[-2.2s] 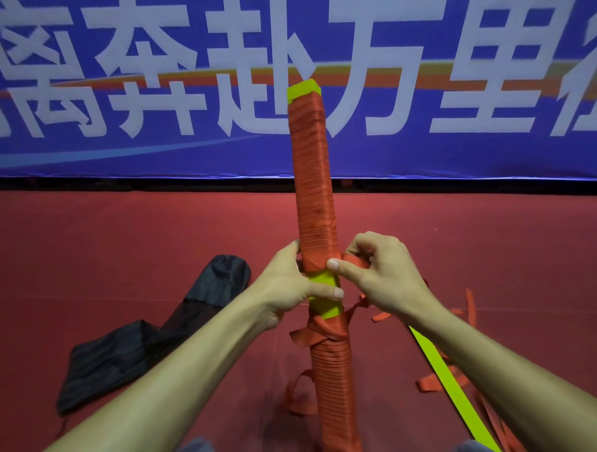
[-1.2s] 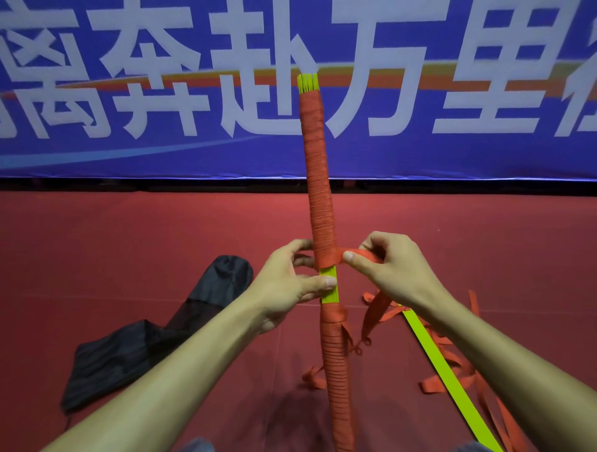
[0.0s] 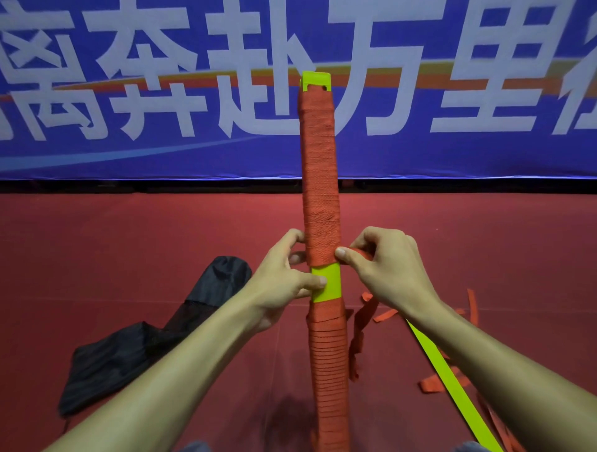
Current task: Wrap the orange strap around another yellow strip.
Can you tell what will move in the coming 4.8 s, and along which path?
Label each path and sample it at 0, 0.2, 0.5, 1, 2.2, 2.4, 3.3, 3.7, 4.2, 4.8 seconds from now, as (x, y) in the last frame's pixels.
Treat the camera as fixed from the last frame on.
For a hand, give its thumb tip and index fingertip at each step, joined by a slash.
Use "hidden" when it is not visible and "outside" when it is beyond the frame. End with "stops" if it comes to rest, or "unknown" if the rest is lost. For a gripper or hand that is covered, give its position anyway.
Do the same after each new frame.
bundle of yellow strips wrapped in orange strap: (325, 268) (330, 270) (325, 264) (323, 256) (326, 269) (326, 267) (318, 263) (330, 270) (321, 260) (322, 254)
left hand: (324, 284)/(321, 252) (329, 294)/(318, 253) (337, 289)/(319, 246) (341, 282)/(323, 243) (329, 295)/(319, 245) (342, 290)/(321, 244) (348, 283)/(330, 256) (332, 289)/(322, 247) (337, 291)/(313, 235) (340, 289)/(323, 232)
right hand: (335, 247)/(351, 258) (337, 243)/(353, 254) (334, 245)/(368, 256) (319, 253)/(357, 259) (335, 247)/(354, 255) (337, 245)/(359, 257) (326, 250)/(346, 257) (341, 247)/(350, 254) (334, 245)/(365, 256) (325, 249)/(359, 256)

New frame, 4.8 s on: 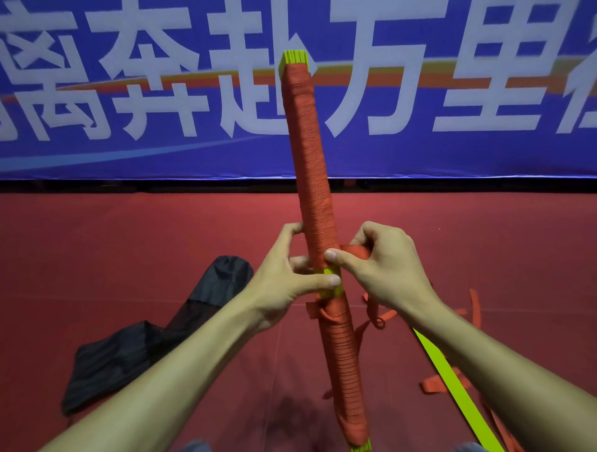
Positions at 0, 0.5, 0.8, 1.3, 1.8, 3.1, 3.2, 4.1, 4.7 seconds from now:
bundle of yellow strips wrapped in orange strap: (323, 253) (322, 262) (329, 264) (326, 259) (322, 256) (333, 269) (333, 266) (325, 262) (331, 257)
left hand: (340, 289)/(323, 232) (333, 276)/(327, 243) (328, 290)/(324, 252) (337, 293)/(323, 241) (336, 278)/(310, 238) (335, 295)/(326, 249) (336, 295)/(325, 244) (335, 281)/(313, 238) (348, 288)/(331, 240)
right hand: (325, 249)/(359, 256) (328, 249)/(354, 258) (335, 249)/(355, 255) (335, 248)/(368, 257) (326, 246)/(366, 261) (340, 248)/(373, 258) (340, 248)/(373, 256) (333, 248)/(367, 264) (325, 252)/(362, 264)

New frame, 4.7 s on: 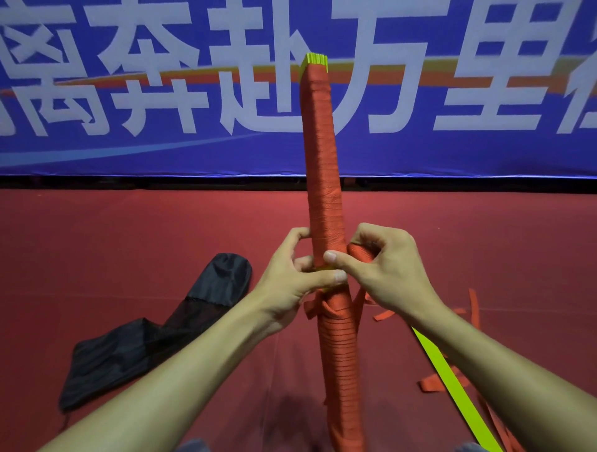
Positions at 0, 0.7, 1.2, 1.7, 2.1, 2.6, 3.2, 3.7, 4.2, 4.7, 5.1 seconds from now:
bundle of yellow strips wrapped in orange strap: (331, 255) (329, 257) (336, 259) (319, 262) (315, 263) (311, 264) (312, 264) (328, 260) (328, 258) (338, 255) (335, 259)
left hand: (348, 286)/(331, 238) (337, 282)/(337, 229) (340, 280)/(334, 225) (322, 283)/(311, 223) (320, 283)/(310, 222) (320, 278)/(307, 219) (321, 277)/(309, 220) (332, 277)/(323, 221) (351, 289)/(343, 250) (340, 315)/(335, 228) (350, 308)/(331, 227)
right hand: (326, 250)/(363, 262) (339, 243)/(367, 258) (348, 239)/(370, 255) (368, 262)/(371, 256) (363, 268)/(379, 263) (355, 259)/(359, 253) (356, 268)/(370, 272) (329, 254)/(367, 270) (336, 250)/(371, 262) (347, 244)/(377, 257) (341, 246)/(371, 260)

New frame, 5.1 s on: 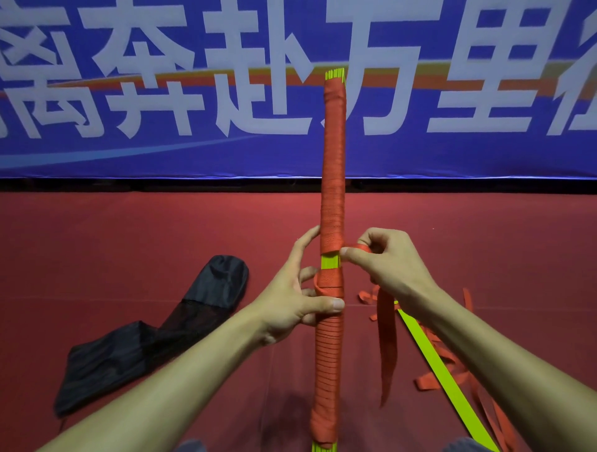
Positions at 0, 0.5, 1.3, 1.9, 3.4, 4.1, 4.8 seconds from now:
bundle of yellow strips wrapped in orange strap: (330, 259) (330, 260) (327, 252) (328, 248) (325, 232) (320, 253) (328, 240)
left hand: (345, 307)/(326, 227) (353, 312)/(328, 238) (339, 307)/(325, 246) (344, 298)/(327, 244) (332, 290)/(323, 256) (338, 286)/(309, 265) (333, 296)/(310, 243)
right hand: (336, 246)/(366, 260) (324, 253)/(354, 256) (335, 251)/(368, 251) (335, 239)/(365, 252) (334, 241)/(370, 251) (323, 252)/(359, 259) (331, 249)/(358, 253)

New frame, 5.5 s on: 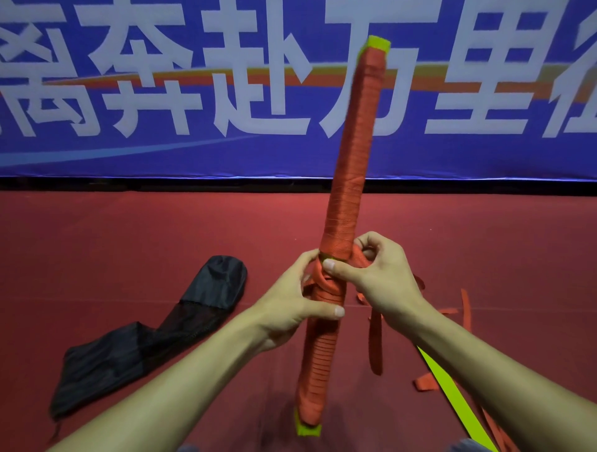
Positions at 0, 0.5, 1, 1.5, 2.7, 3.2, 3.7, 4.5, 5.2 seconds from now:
bundle of yellow strips wrapped in orange strap: (335, 247) (335, 250) (343, 241) (331, 241) (327, 257) (322, 254) (327, 252) (328, 265) (325, 265)
left hand: (342, 320)/(339, 258) (345, 306)/(337, 259) (327, 265)/(316, 268) (314, 258)/(311, 269) (328, 266)/(329, 250) (330, 278)/(319, 255) (337, 281)/(320, 251) (340, 301)/(322, 264) (330, 304)/(319, 257)
right hand: (321, 264)/(351, 259) (324, 270)/(345, 251) (332, 262)/(348, 243) (330, 252)/(366, 257) (326, 254)/(350, 253) (332, 241)/(356, 259) (321, 251)/(348, 259) (330, 258)/(347, 258) (331, 261)/(330, 261)

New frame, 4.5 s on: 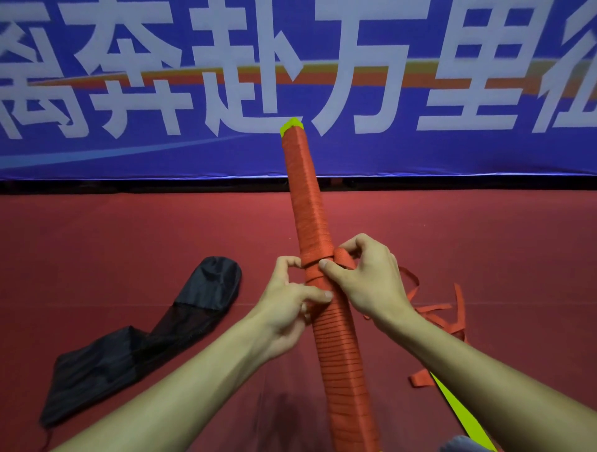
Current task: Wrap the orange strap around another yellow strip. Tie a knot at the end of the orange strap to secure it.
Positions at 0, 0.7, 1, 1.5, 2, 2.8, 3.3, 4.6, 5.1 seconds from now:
bundle of yellow strips wrapped in orange strap: (320, 266) (317, 266) (320, 267) (320, 306) (316, 373) (320, 377) stops
left hand: (332, 302)/(314, 264) (322, 305)/(311, 257) (326, 300)/(314, 256) (310, 307)/(308, 308) (311, 371)/(307, 367) (311, 368)/(312, 361) (315, 367)/(315, 366) stops
right hand: (321, 259)/(339, 258) (323, 261)/(322, 261) (315, 262)/(331, 258) (315, 315)/(327, 299) (313, 372)/(320, 358) (321, 373)/(328, 372) (320, 375)/(327, 373) (324, 373)/(330, 375) (326, 373)/(330, 376)

